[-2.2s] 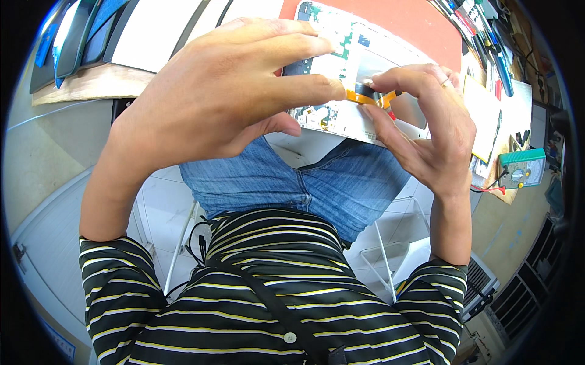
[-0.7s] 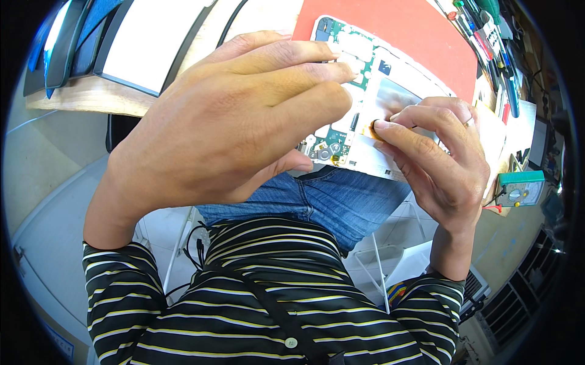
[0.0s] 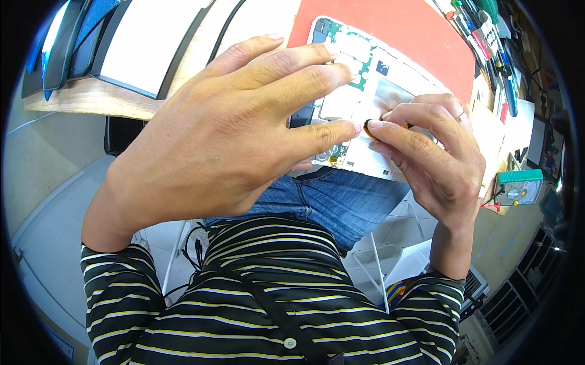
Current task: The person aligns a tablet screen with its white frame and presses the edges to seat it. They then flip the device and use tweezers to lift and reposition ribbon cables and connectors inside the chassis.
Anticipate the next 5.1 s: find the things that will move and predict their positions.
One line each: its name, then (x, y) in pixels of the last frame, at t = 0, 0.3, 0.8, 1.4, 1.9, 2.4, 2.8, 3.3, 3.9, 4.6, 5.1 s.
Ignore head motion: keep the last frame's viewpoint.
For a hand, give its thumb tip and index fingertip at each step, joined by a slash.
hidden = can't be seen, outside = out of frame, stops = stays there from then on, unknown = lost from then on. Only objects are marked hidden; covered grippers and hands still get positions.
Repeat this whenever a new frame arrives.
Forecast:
orange and black ribbon cable: (368, 128) (401, 126) (406, 124) (410, 126) (411, 128) (410, 127) (411, 130) (411, 128) (416, 126) (413, 129) (411, 133)
left hand: (303, 167)/(349, 132) (308, 170)/(343, 129) (309, 168)/(345, 95) (300, 164)/(340, 96) (309, 164)/(341, 93) (310, 166)/(338, 93) (313, 168)/(341, 93) (319, 166)/(349, 87) (308, 170)/(329, 95) (309, 169)/(335, 94) (315, 167)/(336, 92)
right hand: (381, 153)/(377, 126) (381, 153)/(368, 121) (389, 149)/(364, 116) (391, 154)/(362, 119) (394, 155)/(364, 120) (394, 157)/(362, 121) (393, 158)/(362, 122) (394, 155)/(362, 119) (397, 153)/(367, 116) (395, 157)/(364, 119) (399, 156)/(362, 120)

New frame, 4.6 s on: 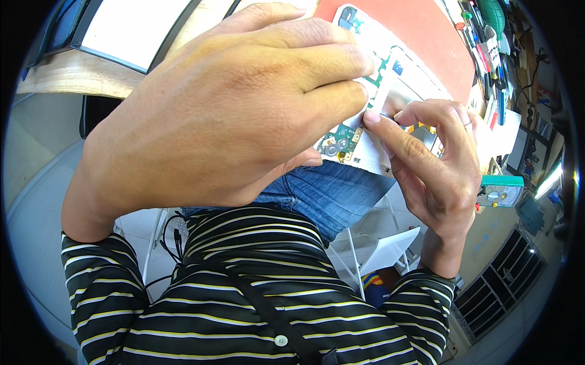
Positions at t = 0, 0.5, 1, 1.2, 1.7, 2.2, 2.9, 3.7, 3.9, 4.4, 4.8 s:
opened tablet with white frame: (393, 99) (394, 100) (387, 92) (375, 104) (383, 101) (380, 111) (379, 96) (372, 104) (376, 104) (379, 101) (378, 99)
orange and black ribbon cable: (411, 129) (409, 132) (385, 140) (379, 119) (398, 122) (390, 144) (379, 121) (380, 120) (386, 112) stops
left hand: (314, 164)/(348, 88) (322, 162)/(348, 86) (305, 168)/(341, 92) (307, 175)/(344, 101) (299, 170)/(338, 121) (323, 185)/(330, 140) (293, 150)/(337, 115) (288, 147)/(329, 113) (291, 145)/(338, 110) (302, 145)/(339, 107) (307, 154)/(351, 89)
right hand: (394, 155)/(372, 116) (398, 155)/(369, 117) (379, 162)/(365, 131) (373, 148)/(365, 122) (383, 155)/(368, 117) (378, 171)/(372, 122) (406, 143)/(395, 110) (402, 141)/(401, 109) (435, 139)/(444, 106) (429, 119)/(430, 88) (408, 110)/(409, 75)

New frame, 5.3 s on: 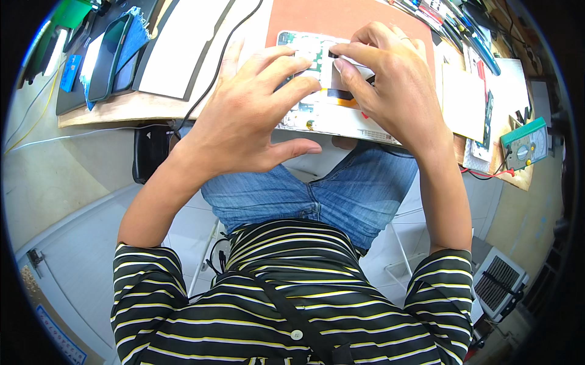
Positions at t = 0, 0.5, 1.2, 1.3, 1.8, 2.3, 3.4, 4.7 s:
left hand: (310, 147)/(316, 86) (312, 147)/(317, 87) (331, 126)/(318, 61) (338, 112)/(324, 52) (307, 67)/(315, 57) (307, 68)/(307, 65) (310, 139)/(317, 51) (329, 143)/(320, 72)
right hand: (344, 66)/(341, 55) (340, 61)/(339, 51) (370, 21)/(372, 16) (402, 1)/outside (455, 35)/(456, 33) outside (446, 23)/(445, 19) (417, 14)/(413, 10)

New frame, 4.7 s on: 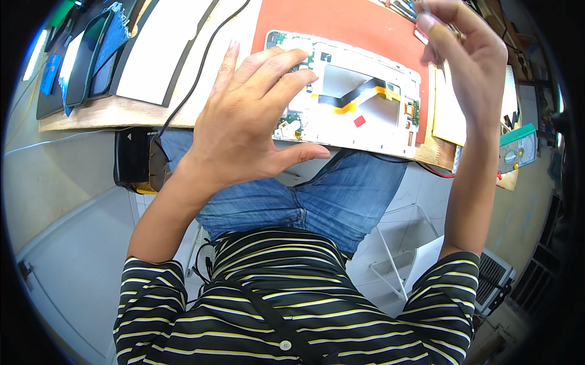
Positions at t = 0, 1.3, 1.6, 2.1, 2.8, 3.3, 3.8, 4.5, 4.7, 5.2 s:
metal tweezers: (426, 18) (345, 86) (344, 85) (350, 76) (353, 67) (346, 68) (347, 67) (344, 67) (349, 69) (362, 70)
left hand: (318, 151)/(311, 76) (321, 156)/(312, 77) (322, 157)/(313, 78) (322, 155)/(314, 78) (322, 155)/(316, 76) (324, 156)/(315, 77) (320, 118)/(315, 55) (307, 57)/(314, 49) (309, 56)/(314, 50) (310, 67)/(312, 56)
right hand: (418, 20)/(414, 15) (347, 96)/(361, 100) (343, 96)/(357, 99) (358, 81)/(365, 73) (360, 73)/(367, 71) (351, 71)/(356, 73) (352, 67)/(353, 77) (348, 66)/(352, 72) (356, 65)/(360, 69) (370, 69)/(377, 69)

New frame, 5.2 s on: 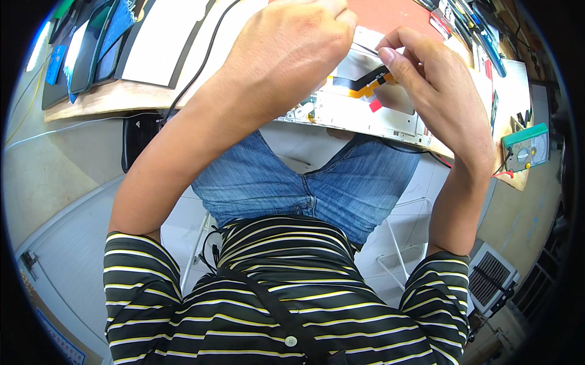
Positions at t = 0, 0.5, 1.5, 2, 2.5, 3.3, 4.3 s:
metal tweezers: (377, 54) (386, 59) (374, 60) (378, 62) (386, 38) (397, 35) (448, 44)
thin translucent adhesive backing strip: hidden hidden hidden hidden hidden (352, 39) (386, 15)
left hand: (323, 49)/(325, 38) (328, 38)/(324, 27) (309, 18)/(301, 16) (316, 17)/(311, 15) (337, 64)/(339, 23) (332, 113)/outside (331, 106)/outside
right hand: (386, 52)/(393, 54) (326, 85)/(361, 26) (312, 95)/(367, 38) (319, 87)/(367, 34) (343, 36)/(351, 41) (347, 27)/(354, 37) (421, 3)/(410, 18)

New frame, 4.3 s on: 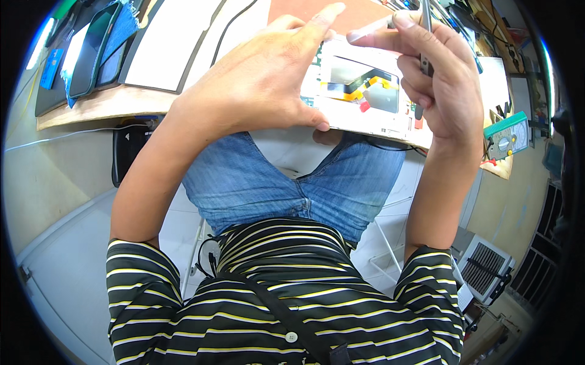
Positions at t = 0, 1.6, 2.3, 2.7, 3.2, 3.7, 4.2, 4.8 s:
thin translucent adhesive backing strip: (373, 28) hidden (415, 26) (430, 33) (446, 45) (524, 78) (541, 113) (487, 111)
left hand: (324, 109)/(334, 10) (316, 107)/(327, 44) (314, 106)/(324, 45) stops

